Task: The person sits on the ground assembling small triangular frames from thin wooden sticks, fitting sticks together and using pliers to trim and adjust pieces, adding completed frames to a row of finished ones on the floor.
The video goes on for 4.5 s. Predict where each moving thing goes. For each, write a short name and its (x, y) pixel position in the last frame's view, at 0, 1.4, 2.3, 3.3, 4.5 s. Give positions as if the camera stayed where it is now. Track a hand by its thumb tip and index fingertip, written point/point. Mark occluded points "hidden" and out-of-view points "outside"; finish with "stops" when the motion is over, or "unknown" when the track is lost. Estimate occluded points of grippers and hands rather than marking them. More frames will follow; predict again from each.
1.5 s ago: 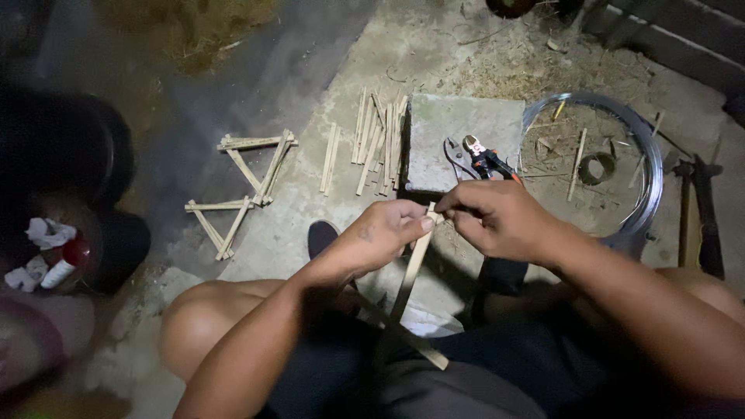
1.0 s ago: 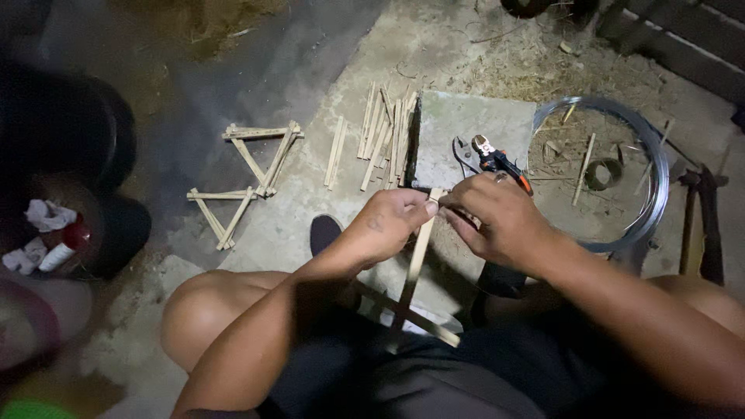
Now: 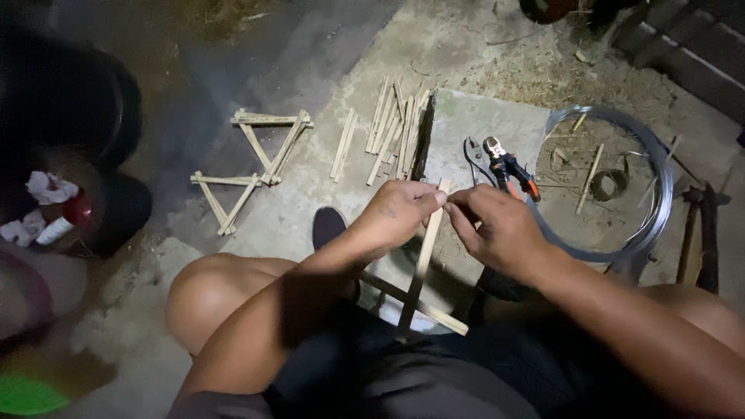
wooden stick frame: (411, 270) (415, 251) (394, 227) (408, 236) (418, 239)
thin piece of wire: hidden hidden (450, 246) (468, 281) hidden
left hand: (443, 197)/(444, 208) (440, 183)/(442, 193) (413, 166)/(407, 178) (433, 167)/(428, 170) (432, 161)/(443, 180)
right hand: (451, 213)/(452, 202) (459, 193)/(456, 186) (501, 119)/(513, 90) (447, 170)/(449, 176) (453, 175)/(451, 174)

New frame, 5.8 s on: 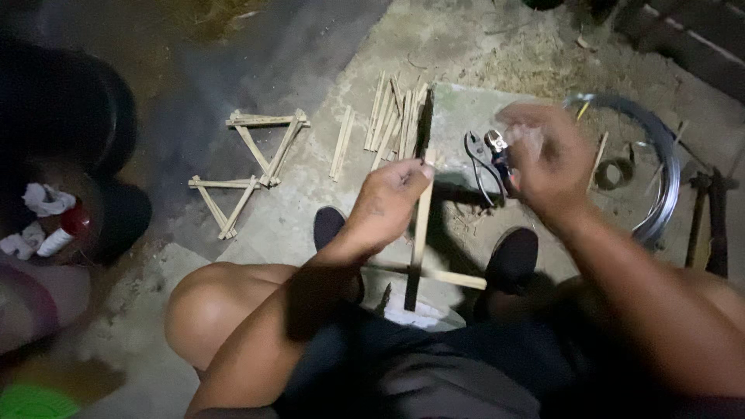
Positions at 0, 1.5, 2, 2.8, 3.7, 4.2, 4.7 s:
wooden stick frame: (413, 239) (379, 233) (340, 208) (342, 209) (343, 204) (349, 208) (363, 236)
gray slip-joint pliers: (483, 163) (627, 61) (461, 222) (457, 217) (455, 213) (456, 214) (534, 128)
thin piece of wire: hidden hidden (455, 258) (460, 275) (461, 278) (458, 279) hidden
left hand: (429, 170)/(430, 179) (406, 157)/(398, 171) (402, 169)/(399, 171) (412, 185)/(408, 185) (409, 189)/(409, 176) (405, 195)/(408, 182) (417, 184)/(413, 182)
right hand: (514, 124)/(510, 116) (592, 64)/(593, 83) (485, 256)/(453, 243) (482, 254)/(450, 220) (468, 247)/(456, 218) (474, 246)/(460, 231) (526, 153)/(525, 164)

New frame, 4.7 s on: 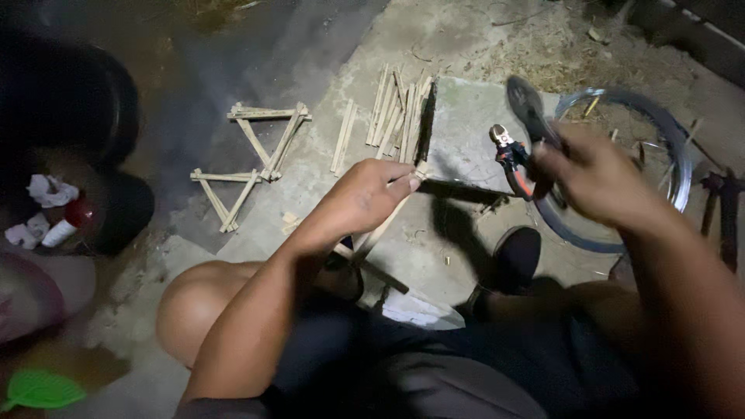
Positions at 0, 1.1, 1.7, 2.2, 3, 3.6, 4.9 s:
wooden stick frame: (361, 233) (359, 225) (371, 230) (371, 226) (373, 229) (376, 209) (378, 204)
gray slip-joint pliers: (538, 126) (462, 148) stops
orange and black wire cutters: (513, 158) (513, 158) (513, 158) (513, 158) (513, 158) (513, 158) (609, 62)
thin piece of wire: hidden (464, 276) (462, 276) (454, 273) (457, 276) (468, 278) (452, 133)
left hand: (417, 182)/(413, 179) (410, 170)/(404, 177) (414, 163)/(408, 172) (410, 166)/(405, 170) (417, 173)/(412, 168) (416, 183)/(417, 150) (386, 133)/(384, 138)
right hand: (530, 151)/(528, 162) (432, 164)/(432, 145) (429, 169)/(433, 168) (424, 170)/(427, 168) (429, 174)/(439, 168) (440, 161)/(446, 176) (547, 111)/(541, 102)

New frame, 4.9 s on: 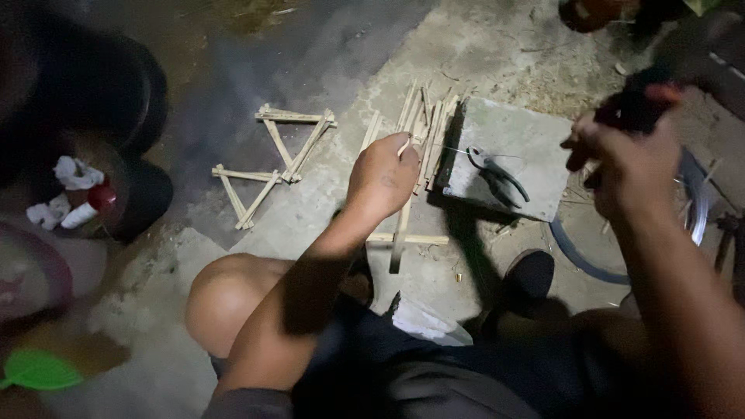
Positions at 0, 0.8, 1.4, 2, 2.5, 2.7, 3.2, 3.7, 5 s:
wooden stick frame: (397, 215) (425, 219) (430, 218) (428, 216) (415, 222) (404, 231) (387, 218) (410, 233) (402, 224)
gray slip-joint pliers: (495, 175) (495, 175) (495, 175) (495, 175) (495, 175) (495, 175) (495, 175) (495, 175) (535, 198)
orange and black wire cutters: (643, 99) (461, 198) (465, 192) (467, 189) (487, 167) (490, 170) (531, 149) (538, 140) (549, 170)
thin piece of wire: (477, 152) (491, 168) hidden hidden hidden hidden hidden hidden hidden
left hand: (412, 147)/(408, 151) (436, 164)/(434, 154) (441, 164)/(438, 151) (440, 162)/(436, 149) (436, 170)/(434, 160) (440, 176)/(438, 167) (436, 195)/(432, 191) (430, 179)/(425, 178) (429, 171)/(423, 152)
right hand: (576, 140)/(569, 131) (456, 229)/(466, 181) (458, 223)/(458, 207) (461, 220)/(460, 200) (480, 204)/(464, 193) (484, 197)/(474, 186) (503, 150)/(491, 153) (513, 161)/(538, 149) (509, 211)/(517, 200)

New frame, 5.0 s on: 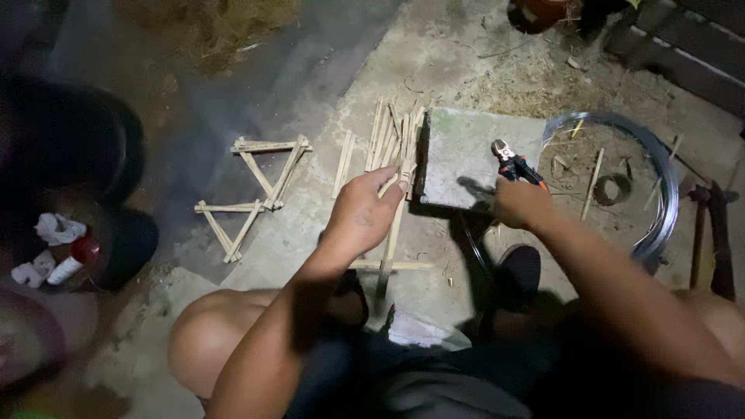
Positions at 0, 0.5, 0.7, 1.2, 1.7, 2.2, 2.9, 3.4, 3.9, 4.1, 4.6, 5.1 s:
wooden stick frame: (385, 237) (358, 237) (361, 247) (365, 247) (365, 246) (360, 227) (362, 206) (365, 228) (365, 226) (365, 227) (363, 219) (383, 229)
gray slip-joint pliers: (503, 198) (524, 161) (468, 189) (448, 199) (445, 199) (446, 198) (452, 212) (466, 201) (447, 198) (446, 198) (447, 208) (468, 191)
left hand: (404, 183)/(397, 165) (400, 186)/(399, 170) (399, 190)/(397, 181) (404, 190)/(401, 178) (404, 188)/(402, 180) (400, 190)/(395, 177) (410, 183)/(409, 153) (400, 181)/(396, 163) (403, 186)/(398, 181) (404, 186)/(397, 182) (408, 187)/(403, 176) (398, 175)/(393, 160)
right hand: (490, 210)/(497, 198) (526, 196)/(507, 167) (498, 225)/(481, 155) (484, 223)/(464, 168) (481, 216)/(460, 173) (482, 211)/(472, 195) (462, 227)/(460, 248) (462, 223)/(453, 207) (482, 216)/(459, 172) (479, 217)/(456, 174) (456, 227)/(459, 229) (461, 215)/(460, 220)

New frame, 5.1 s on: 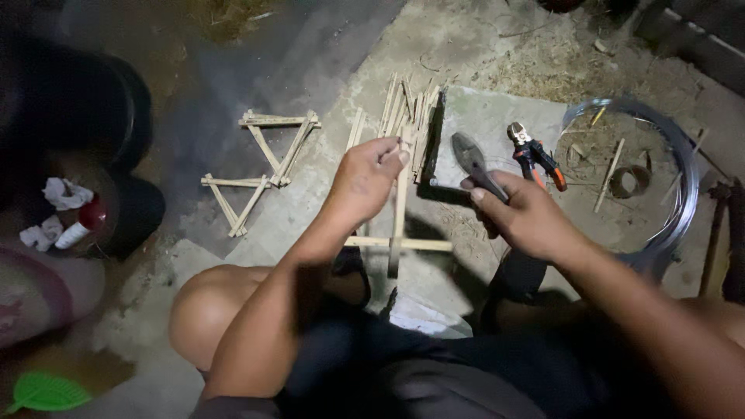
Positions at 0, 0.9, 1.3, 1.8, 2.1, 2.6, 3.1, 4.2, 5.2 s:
wooden stick frame: (390, 209) (399, 214) (398, 207) (395, 205) (393, 197) (378, 198) (374, 199) (370, 190) (378, 196)
gray slip-joint pliers: (481, 173) (436, 230) (440, 232) (448, 218) (471, 191) (466, 197) (463, 195) (456, 198) (457, 182)
left hand: (408, 155)/(404, 140) (413, 159)/(409, 145) (402, 150)/(407, 157) (402, 143)/(400, 157) (411, 153)/(408, 148) (423, 166)/(419, 154) (422, 172)/(419, 160) (418, 172)/(412, 155) (412, 171)/(405, 147)
right hand: (470, 199)/(469, 206) (434, 269)/(451, 232) (445, 255)/(452, 210) (441, 240)/(446, 220) (466, 217)/(466, 194) (468, 225)/(459, 175) (465, 221)/(458, 171) (455, 219)/(449, 225) (483, 218)/(472, 162)

